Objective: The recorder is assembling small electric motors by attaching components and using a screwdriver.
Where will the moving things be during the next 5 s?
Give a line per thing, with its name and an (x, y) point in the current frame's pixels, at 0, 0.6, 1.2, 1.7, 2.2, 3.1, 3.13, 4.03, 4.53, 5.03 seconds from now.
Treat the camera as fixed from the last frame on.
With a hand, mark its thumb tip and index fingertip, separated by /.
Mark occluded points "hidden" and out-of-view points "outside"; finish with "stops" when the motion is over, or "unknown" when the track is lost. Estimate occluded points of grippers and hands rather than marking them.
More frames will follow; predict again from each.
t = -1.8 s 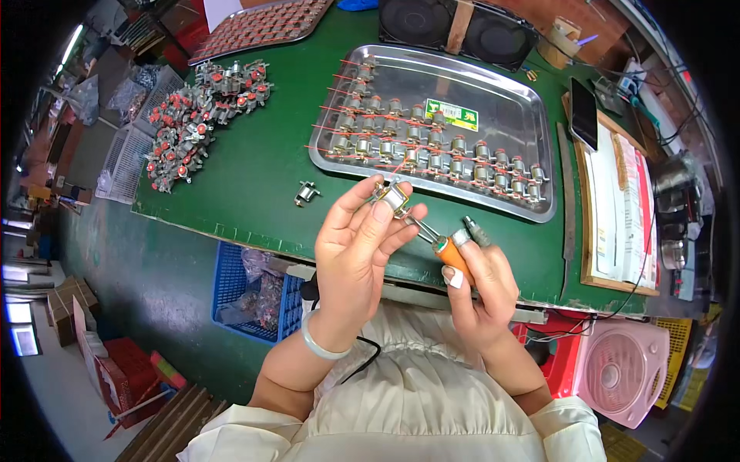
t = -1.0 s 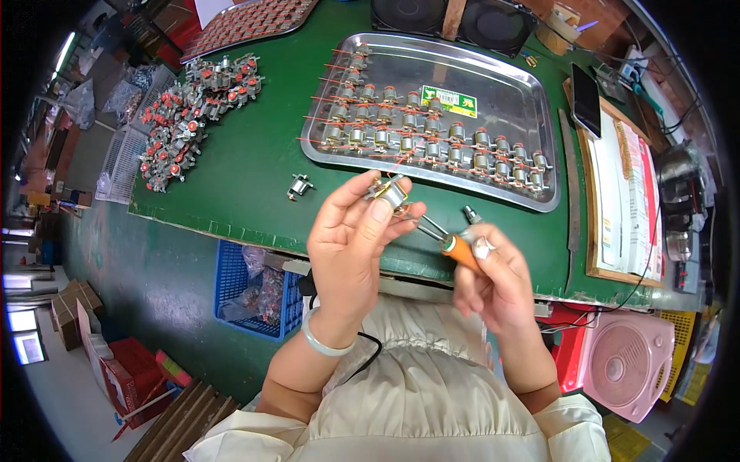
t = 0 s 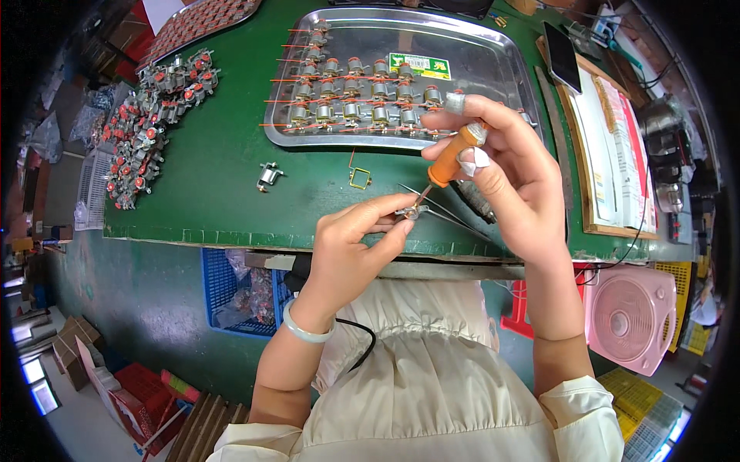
orange-handled screwdriver: (445, 167) (444, 162) (439, 153) (445, 155) (445, 160) (437, 148) (439, 148) (486, 195) (499, 194) (475, 241)
small silver motor: (410, 213) (411, 209) (410, 206) (412, 205) (413, 205) (408, 198) (409, 197) (415, 201) (425, 208) (415, 195)
left hand: (404, 224)/(408, 194) (409, 217)/(413, 191) (408, 218)/(410, 191) (407, 216)/(412, 189) (410, 217)/(412, 192) (411, 212)/(409, 184) (411, 213)/(409, 184) (386, 190)/(406, 170) (393, 190)/(420, 178) (383, 180)/(404, 173)
right hand: (464, 156)/(462, 97) (454, 143)/(451, 97) (456, 128)/(444, 85) (457, 138)/(449, 86) (435, 119)/(459, 126) (458, 127)/(433, 81) (459, 127)/(435, 84) (445, 195)/(434, 185) (454, 185)/(444, 177) (488, 196)/(464, 184)

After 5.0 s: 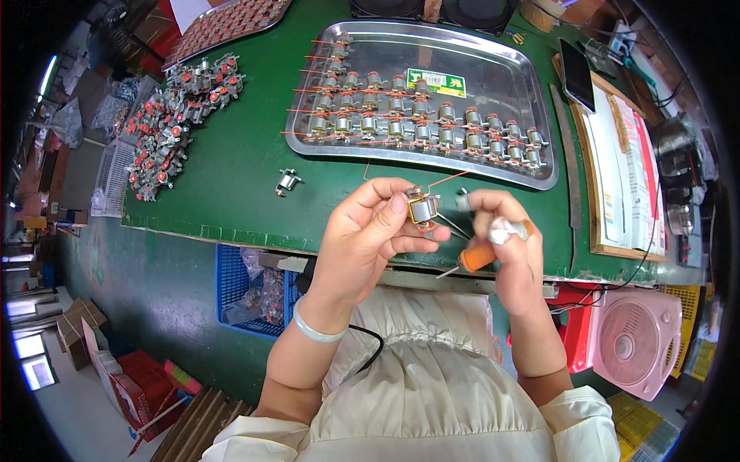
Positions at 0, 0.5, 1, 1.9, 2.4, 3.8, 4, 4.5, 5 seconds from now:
orange-handled screwdriver: (478, 255) (451, 233) (443, 225) (432, 227) (473, 227) (463, 234) (455, 235) (473, 206) (447, 244)
small silver motor: (423, 209) (380, 174) (373, 170) (378, 181) (418, 198) (414, 186) (412, 182) (413, 183) (371, 170)
metal tweezers: (456, 229) (456, 229) (456, 229) (456, 229) hidden hidden hidden hidden (432, 217)
left hand: (393, 193)/(414, 187) (358, 179)/(377, 170) (352, 177)/(369, 164) (353, 183)/(367, 169) (395, 196)/(398, 183) (396, 194)/(394, 185) (395, 191)/(394, 183) (391, 188)/(391, 183) (355, 182)/(356, 168)
right hand: (491, 213)/(471, 200) (450, 250)/(458, 223) (449, 237)/(448, 210) (452, 229)/(443, 224) (426, 234)/(437, 203) (423, 216)/(438, 195) (423, 205)/(440, 194) (432, 202)/(422, 202) (449, 237)/(450, 213)

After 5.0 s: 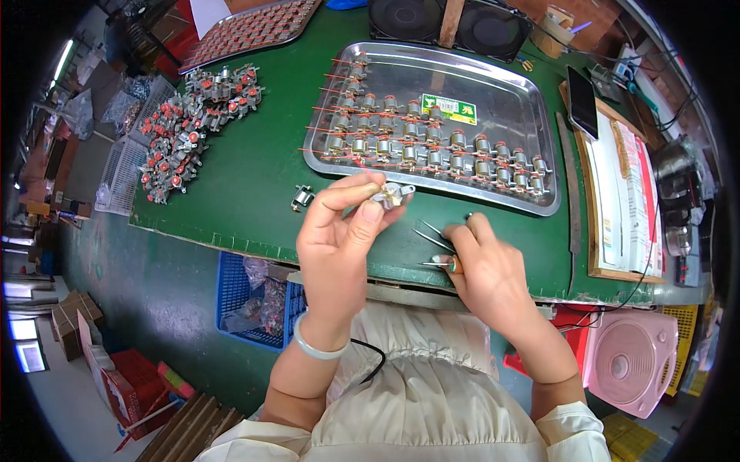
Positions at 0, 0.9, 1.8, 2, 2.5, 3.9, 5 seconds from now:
orange-handled screwdriver: (452, 264) (487, 274) (458, 266) (472, 253) hidden (453, 224) (452, 244)
small silver motor: (392, 195) (414, 204) (412, 199) (420, 208) (475, 124) (454, 119) (454, 119)
small silver motor: (303, 198) (303, 198) (303, 198) (303, 198) hidden (385, 207) (401, 223)
metal tweezers: (439, 239) (450, 234) (434, 246) (452, 249) stops
left hand: (372, 203)/(373, 190) (401, 220)/(398, 205) (411, 228)/(390, 189) (417, 231)/(398, 192) (333, 189)/(324, 163) (383, 223)/(369, 189) (396, 231)/(392, 209)
right hand: (455, 258)/(457, 236) (462, 249)/(459, 227) (452, 258)/(451, 240) (447, 241)/(448, 220) (494, 127)/(485, 114) (415, 225)/(417, 191) (437, 236)/(437, 217)

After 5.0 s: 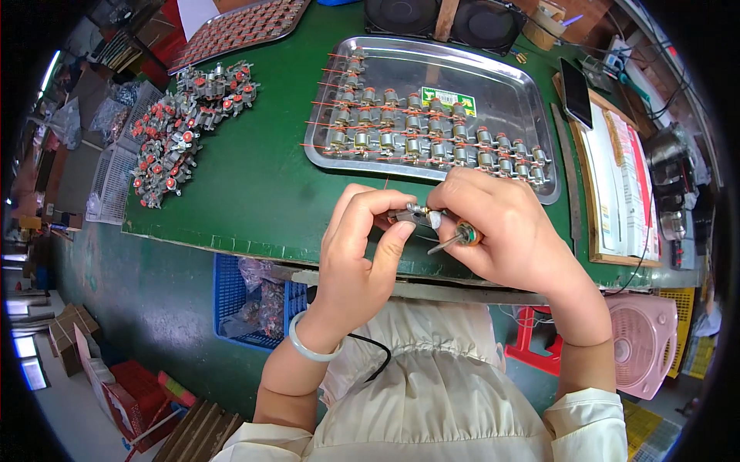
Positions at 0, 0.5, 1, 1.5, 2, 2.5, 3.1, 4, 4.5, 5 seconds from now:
orange-handled screwdriver: (466, 234) (478, 202) (466, 207) (469, 203) (476, 245) (483, 256) (459, 247) (455, 186) (466, 189) (460, 214)
small silver motor: (414, 215) (413, 207) (411, 210) (385, 202) (380, 202) (396, 211) (308, 183) (393, 205) (401, 199) (394, 192)
brass frame with red pointer: (393, 204) (393, 204) (393, 204) (393, 204) (393, 204) (393, 204) (393, 204) (404, 201) (408, 201) (398, 195)
metal tweezers: (457, 241) (457, 241) (457, 241) (457, 241) (451, 233) (433, 228) (434, 239) stops
left hand: (409, 224)/(404, 202) (405, 215)/(398, 194) (398, 224)/(400, 203) (376, 215)/(366, 174) (371, 212)/(361, 176) (398, 228)/(385, 187) (301, 189)/(298, 168) (374, 205)/(371, 190) (389, 199)/(384, 185) (390, 197)/(377, 178)
right hand: (451, 227)/(450, 208) (445, 217)/(444, 206) (432, 209)/(431, 194) (442, 208)/(439, 188) (470, 252)/(470, 235) (452, 251)/(445, 225) (451, 254)/(450, 225) (419, 199)/(411, 162) (423, 202)/(420, 169) (463, 235)/(461, 187)

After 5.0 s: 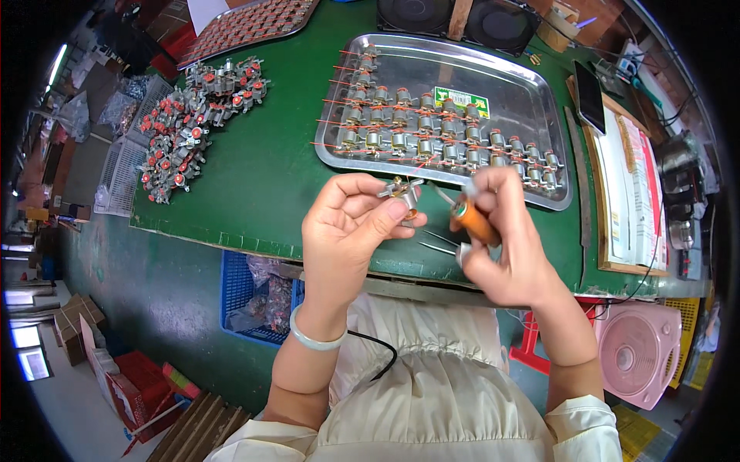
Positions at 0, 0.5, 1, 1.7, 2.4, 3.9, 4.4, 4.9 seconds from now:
orange-handled screwdriver: (471, 219) (459, 228) (450, 217) (454, 224) (450, 218) (474, 164) (467, 160) (466, 157)
small silver motor: (404, 195) (398, 172) (390, 166) (390, 171) (391, 172) (435, 205) stops
brass frame with red pointer: (408, 199) (403, 174) (395, 170) (391, 176) (392, 177) (432, 205) stops
left hand: (400, 201)/(387, 181) (381, 176)/(385, 151) (376, 173)/(372, 150) (378, 181)/(364, 149) (381, 182)/(367, 149) (429, 217)/(432, 189) stops
right hand: (472, 241)/(472, 192) (463, 250)/(468, 211) (462, 235)/(454, 206) (476, 222)/(452, 235) (470, 196)/(449, 235) (486, 165)/(493, 111) (489, 156)/(481, 99) (473, 155)/(465, 103)

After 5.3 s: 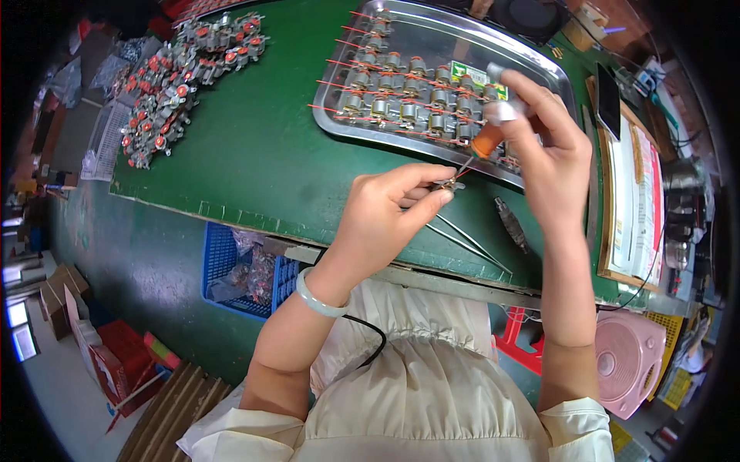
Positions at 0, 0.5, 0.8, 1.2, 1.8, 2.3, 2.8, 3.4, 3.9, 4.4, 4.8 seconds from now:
orange-handled screwdriver: (486, 141) (489, 142) (488, 145) (491, 147) (525, 199) (544, 202) (520, 232) (509, 236) (492, 218) (491, 212) (490, 209)
small silver motor: (447, 186) (447, 186) (447, 186) (447, 186) (450, 181) (469, 199) (475, 188) (447, 153) (434, 144) (432, 140) (425, 139)
brass frame with red pointer: (446, 185) (446, 185) (446, 185) (446, 185) (447, 181) (464, 201) (470, 190) (446, 156) (433, 147) (430, 142) (423, 142)
right hand: (504, 114)/(500, 75) (511, 121)/(506, 82) (501, 120)/(504, 81) (488, 112)/(491, 112) (487, 196)/(482, 185) (508, 185)/(502, 173) (479, 224)/(486, 196) (508, 247)/(520, 214) (488, 233)/(502, 204) (489, 223)/(499, 195) (489, 221)/(499, 191)

